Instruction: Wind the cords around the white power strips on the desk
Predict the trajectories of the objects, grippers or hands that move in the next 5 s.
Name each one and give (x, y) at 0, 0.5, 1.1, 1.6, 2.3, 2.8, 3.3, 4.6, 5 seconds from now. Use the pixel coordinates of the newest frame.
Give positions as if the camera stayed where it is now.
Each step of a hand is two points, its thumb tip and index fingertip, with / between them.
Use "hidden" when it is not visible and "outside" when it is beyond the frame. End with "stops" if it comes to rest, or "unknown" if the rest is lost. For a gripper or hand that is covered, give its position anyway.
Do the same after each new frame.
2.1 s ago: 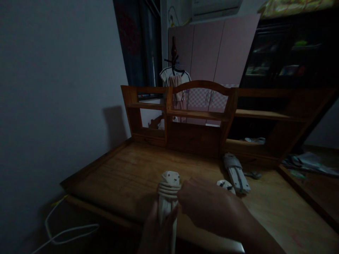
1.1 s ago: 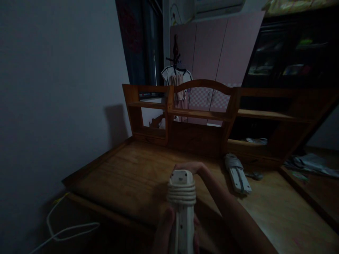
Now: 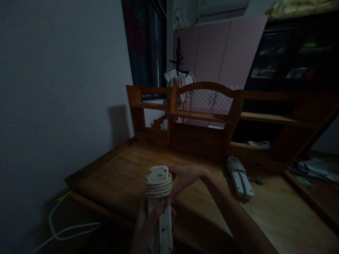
cream power strip with cream cord: (159, 209) (156, 211) (156, 209) (137, 191) (212, 198) (222, 202) (223, 197) outside (239, 231)
left hand: (163, 196)/(165, 198) (164, 200)/(165, 200) (156, 196)/(166, 202) (150, 187)/(122, 180) (214, 227)/(203, 182) (228, 227)/(214, 183) (224, 217)/(216, 184) outside/(243, 221) outside/(223, 204)
right hand: (175, 205)/(157, 184) (171, 209)/(155, 190) (166, 201)/(157, 182) (147, 210)/(136, 183) (219, 184)/(207, 180) (237, 194)/(242, 179) (226, 205)/(238, 180) (233, 219)/(233, 215) unknown

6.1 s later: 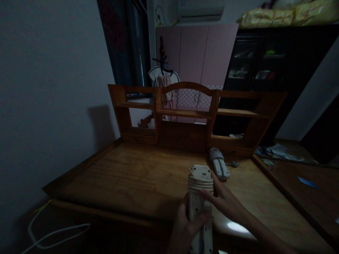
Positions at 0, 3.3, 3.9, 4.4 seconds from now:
cream power strip with cream cord: (201, 206) (247, 165) stops
left hand: (208, 210)/(199, 194) (200, 171)/(197, 183) (183, 158)/(179, 165) (181, 157)/(178, 163)

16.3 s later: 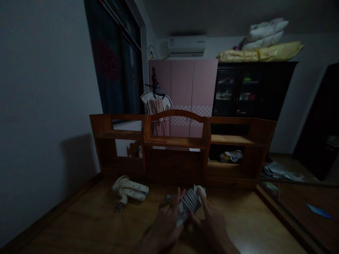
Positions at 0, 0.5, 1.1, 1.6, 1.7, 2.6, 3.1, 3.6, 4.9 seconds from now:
white power strip with gray cord: (188, 205) (187, 207) (185, 207) (186, 211) (186, 212) (188, 213) (184, 203) (197, 215) (205, 240)
left hand: (182, 221)/(180, 191) (183, 225)/(178, 190) (182, 223)/(178, 191) (181, 228)/(184, 196) (181, 229)/(183, 197) (184, 228)/(184, 198) (181, 220)/(177, 194) (187, 238)/(189, 208) outside/(194, 228)
right hand: (193, 212)/(199, 190) (199, 210)/(196, 203) (199, 207)/(197, 204) (198, 210)/(198, 208) (198, 211)/(198, 207) (212, 205)/(202, 207) (213, 201)/(201, 210) (211, 202)/(208, 201) (199, 212)/(197, 215)

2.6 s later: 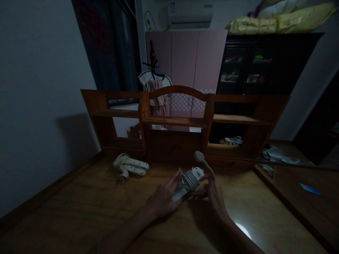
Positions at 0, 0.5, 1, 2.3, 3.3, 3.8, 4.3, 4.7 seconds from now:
white power strip with gray cord: (186, 184) (182, 176) (196, 186) (202, 206) (170, 169) (188, 181) (178, 172) (186, 180)
left hand: (182, 197)/(183, 171) (180, 190)/(176, 168) (185, 205)/(188, 179) (185, 218)/(192, 195) (173, 178)/(167, 165) (183, 199)/(181, 172) (177, 183)/(171, 163) (182, 196)/(175, 169)
right hand: (211, 178)/(201, 180) (212, 174)/(199, 183) (210, 175)/(207, 175) (198, 183)/(195, 185) (204, 179)/(205, 182) (212, 174)/(210, 174) (212, 170)/(209, 171) (191, 191)/(188, 195)

